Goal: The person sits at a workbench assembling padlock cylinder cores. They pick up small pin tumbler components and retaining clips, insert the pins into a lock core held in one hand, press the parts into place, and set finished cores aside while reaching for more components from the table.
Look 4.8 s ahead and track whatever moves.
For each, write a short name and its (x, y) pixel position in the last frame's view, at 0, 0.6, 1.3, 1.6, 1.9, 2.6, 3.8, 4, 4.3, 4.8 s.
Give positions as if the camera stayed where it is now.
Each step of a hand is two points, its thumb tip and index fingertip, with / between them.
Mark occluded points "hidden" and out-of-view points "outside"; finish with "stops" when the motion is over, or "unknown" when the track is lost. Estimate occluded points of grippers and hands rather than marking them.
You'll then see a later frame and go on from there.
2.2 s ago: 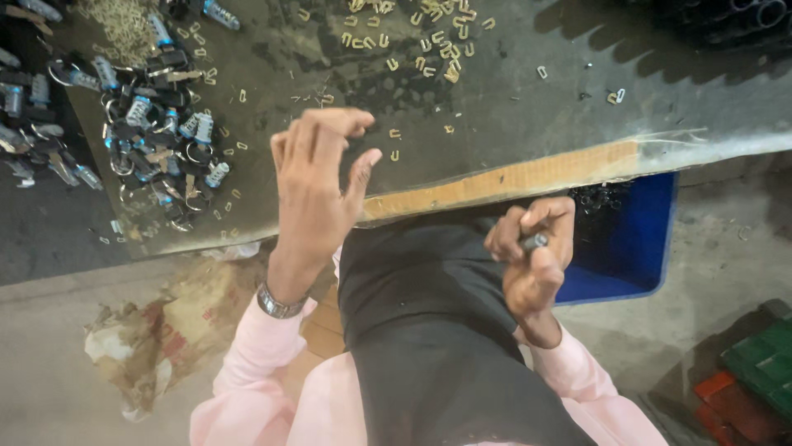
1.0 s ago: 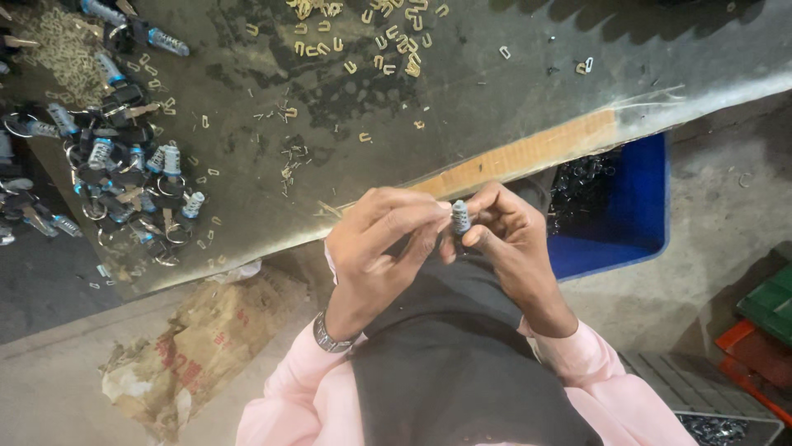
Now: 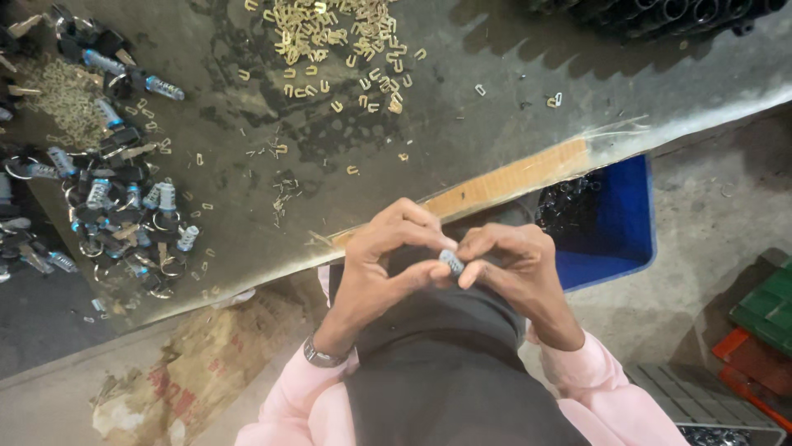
grey lock core with keys: (450, 261) (389, 234) (426, 242) (452, 239) hidden hidden hidden hidden hidden hidden
grey lock core with keys: (163, 88) (163, 88) (163, 88) (163, 88) hidden hidden (466, 225) (467, 218) (460, 226) (457, 233)
black tubular lock housing: hidden hidden (501, 228) (485, 238) (473, 251) hidden hidden hidden hidden hidden
small brass U-shaped clip: (353, 170) (353, 170) (353, 170) (353, 170) (353, 170) (353, 170) hidden hidden hidden (442, 237)
left hand: (453, 266)/(450, 243) (403, 241)/(400, 220) (411, 245)/(423, 242) (426, 246)/(422, 234) (443, 269)/(451, 264) unknown
right hand: (455, 267)/(460, 255) (547, 20)/outside (536, 220)/(501, 206) (498, 211)/(477, 225) (466, 225)/(468, 253) (530, 244)/(527, 206) (471, 233)/(478, 215) (467, 229)/(467, 207) (453, 238)/(452, 219) (469, 251)/(466, 226)

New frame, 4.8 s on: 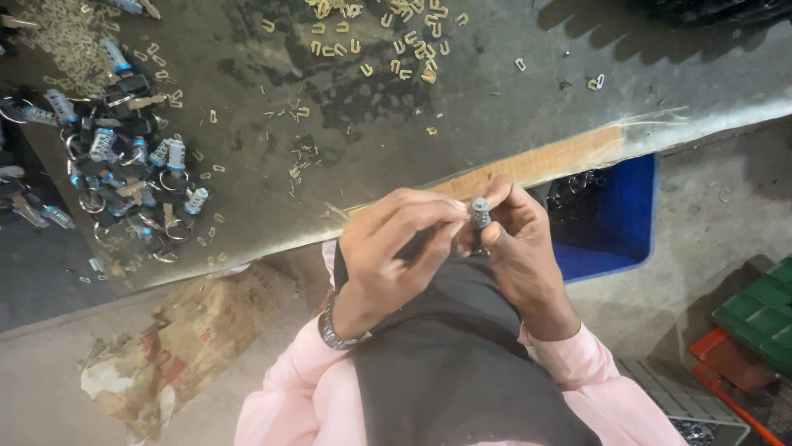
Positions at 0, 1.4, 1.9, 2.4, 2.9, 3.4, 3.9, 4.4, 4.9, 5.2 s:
grey lock core with keys: (480, 214) (459, 223) (448, 218) (508, 239) (536, 261) hidden hidden hidden hidden hidden
grey lock core with keys: (176, 156) (176, 156) (176, 156) (176, 156) (275, 176) (363, 194) (442, 210) (522, 201) (494, 209) (488, 216)
black tubular lock housing: hidden hidden outside (536, 246) (562, 253) hidden hidden hidden hidden hidden
small brass U-shaped clip: hidden hidden hidden hidden hidden hidden hidden hidden (415, 227) (455, 213)
left hand: (451, 219)/(452, 208) (467, 227)/(465, 209) (444, 222)/(467, 189) (482, 239)/(477, 233) (469, 265)/(491, 242) (201, 158)/(167, 126) (409, 183)/(388, 141) (431, 225)/(415, 168) (414, 228)/(407, 220) (442, 218)/(437, 194)
right hand: (491, 233)/(487, 208) outside outside (568, 228)/(544, 233) (563, 221)/(551, 231) (562, 201)/(555, 195) (417, 213)/(408, 214) (522, 213)/(497, 204) (505, 220)/(487, 227) (495, 221)/(485, 208)

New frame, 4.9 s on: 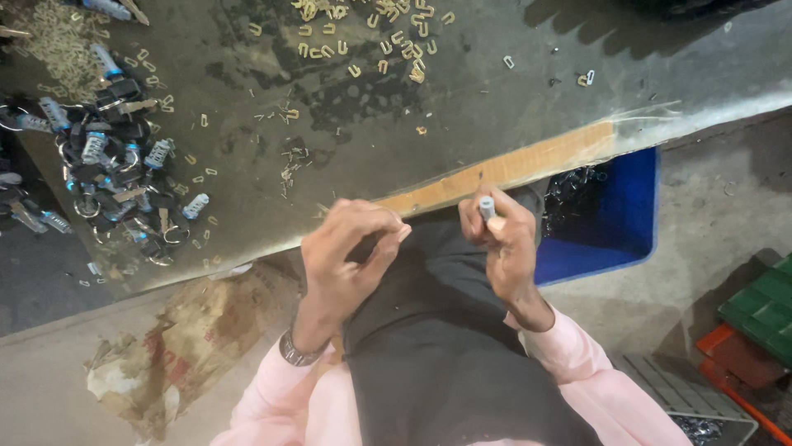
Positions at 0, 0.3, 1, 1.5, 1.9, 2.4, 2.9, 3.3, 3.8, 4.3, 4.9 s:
grey lock core with keys: (488, 208) (480, 215) (469, 219) (471, 222) (455, 247) (426, 197) (468, 228) (477, 237) (461, 230) (543, 248) hidden
grey lock core with keys: (196, 206) (196, 206) (196, 206) (196, 206) (196, 206) (196, 206) (196, 206) (196, 206) (196, 206) (196, 206) (435, 234)
black tubular lock housing: hidden hidden hidden hidden hidden hidden (549, 228) (507, 235) (485, 228) (585, 248) hidden
small brass U-shaped clip: (407, 228) (447, 213) (458, 223) hidden hidden hidden hidden hidden hidden hidden hidden
left hand: (407, 228)/(399, 220) (434, 218)/(428, 195) (447, 223)/(443, 212) (453, 229)/(451, 209) (463, 256)/(458, 236) (415, 214)/(442, 186) (448, 232)/(458, 236) (454, 248)/(454, 240) (467, 250)/(460, 243) (370, 229)/(366, 198) (400, 235)/(381, 200)
right hand: (498, 219)/(482, 226) (487, 220)/(478, 207) (469, 238)/(480, 219) (463, 240)/(477, 224) (580, 197)/(598, 171) (771, 29)/outside (606, 224)/(570, 206) (510, 205)/(513, 215) (502, 207)/(499, 225) (608, 213)/(593, 228) (442, 259)/(443, 215)

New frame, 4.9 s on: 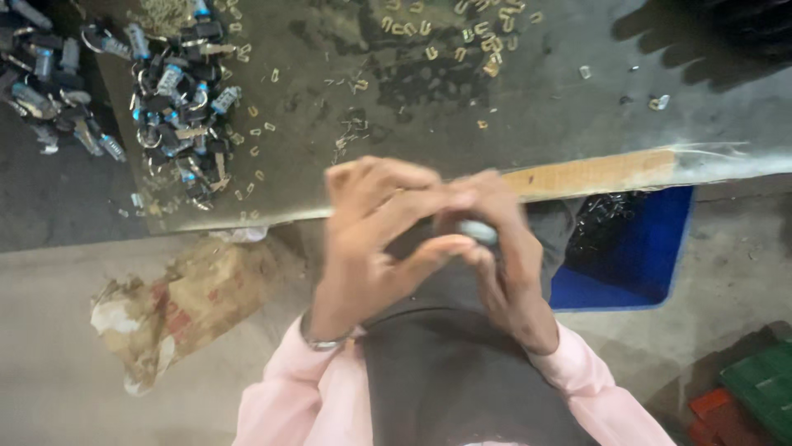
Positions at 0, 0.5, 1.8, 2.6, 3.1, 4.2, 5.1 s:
grey lock core with keys: (476, 232) (537, 245) (527, 231) (513, 231) (503, 230) (459, 228) (496, 227)
small brass U-shaped clip: hidden hidden hidden (472, 226) (498, 233) hidden hidden
left hand: (449, 224)/(439, 185) (500, 163)/(480, 76) (436, 183)/(438, 159) (463, 227)/(461, 217) (485, 232)/(482, 221) (483, 239)/(481, 217) (481, 227)/(491, 225)
right hand: (484, 256)/(488, 215) (530, 249)/(517, 243) (534, 235)/(509, 224) (506, 244)/(517, 222) (515, 245)/(509, 222) outside (625, 247)/(605, 213)

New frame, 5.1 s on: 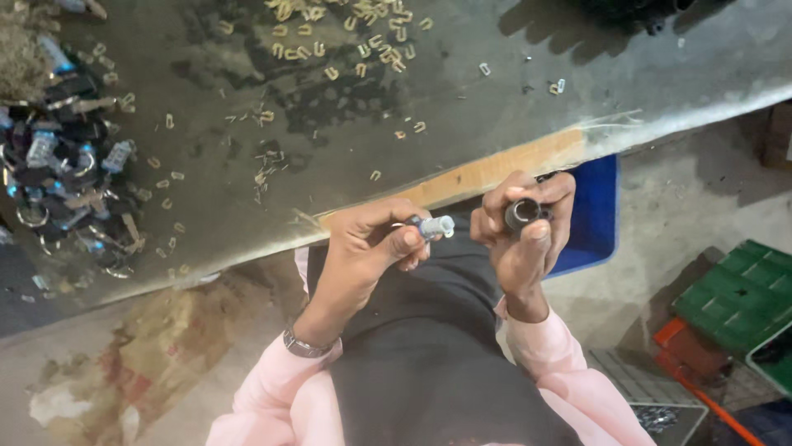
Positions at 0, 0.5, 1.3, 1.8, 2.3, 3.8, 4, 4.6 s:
grey lock core with keys: (434, 227) (459, 238) hidden hidden hidden hidden hidden hidden
grey lock core with keys: (116, 157) (116, 157) (342, 177) (445, 185) (509, 251) (440, 216) (440, 216) (448, 251)
black tubular lock housing: (525, 213) (483, 235) hidden hidden hidden hidden hidden hidden
small brass U-shaped clip: (375, 176) (375, 176) (375, 176) (377, 198) (379, 218) (432, 210) (435, 214) hidden
left hand: (416, 232)/(426, 227) (429, 252)/(431, 242) (132, 164)/(109, 148) (390, 172)/(374, 131) (381, 230)/(379, 216) (420, 217)/(419, 206) (426, 217)/(423, 207) (458, 250)/(461, 221)
right hand: (546, 228)/(526, 197) (487, 210)/(474, 223) (583, 175)/(574, 177) (461, 192)/(430, 183) (520, 248)/(471, 247) (442, 233)/(454, 217) (443, 231)/(452, 217) (456, 266)/(469, 242)

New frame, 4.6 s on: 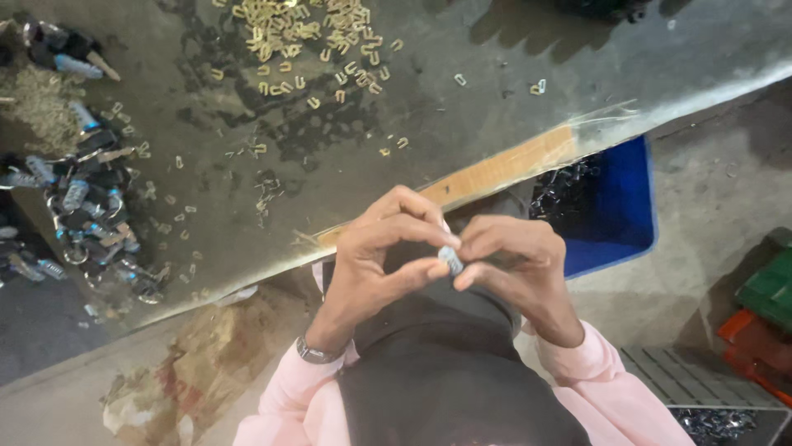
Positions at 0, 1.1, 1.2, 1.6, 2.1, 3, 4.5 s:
grey lock core with keys: (450, 259) (453, 247) (456, 236) (463, 247) (555, 207) hidden hidden
grey lock core with keys: (74, 196) (74, 196) (74, 196) (74, 196) (240, 210) (482, 230) (444, 231)
black tubular lock housing: hidden (519, 219) (499, 230) (479, 246) (581, 210) hidden hidden
small brass U-shaped clip: (402, 142) (402, 142) (402, 142) (402, 142) (402, 142) (402, 142) (430, 233)
left hand: (449, 261)/(449, 232) (424, 245)/(437, 245) (430, 241)/(436, 238) (436, 270)/(443, 255) (118, 217)/(103, 206) (404, 191)/(376, 134) (421, 236)/(421, 230)
right hand: (455, 275)/(467, 250) (546, 231)/(532, 206) (521, 231)/(516, 210) (482, 215)/(479, 230) (611, 205)/(616, 199) (463, 227)/(449, 229) (447, 249)/(460, 232)

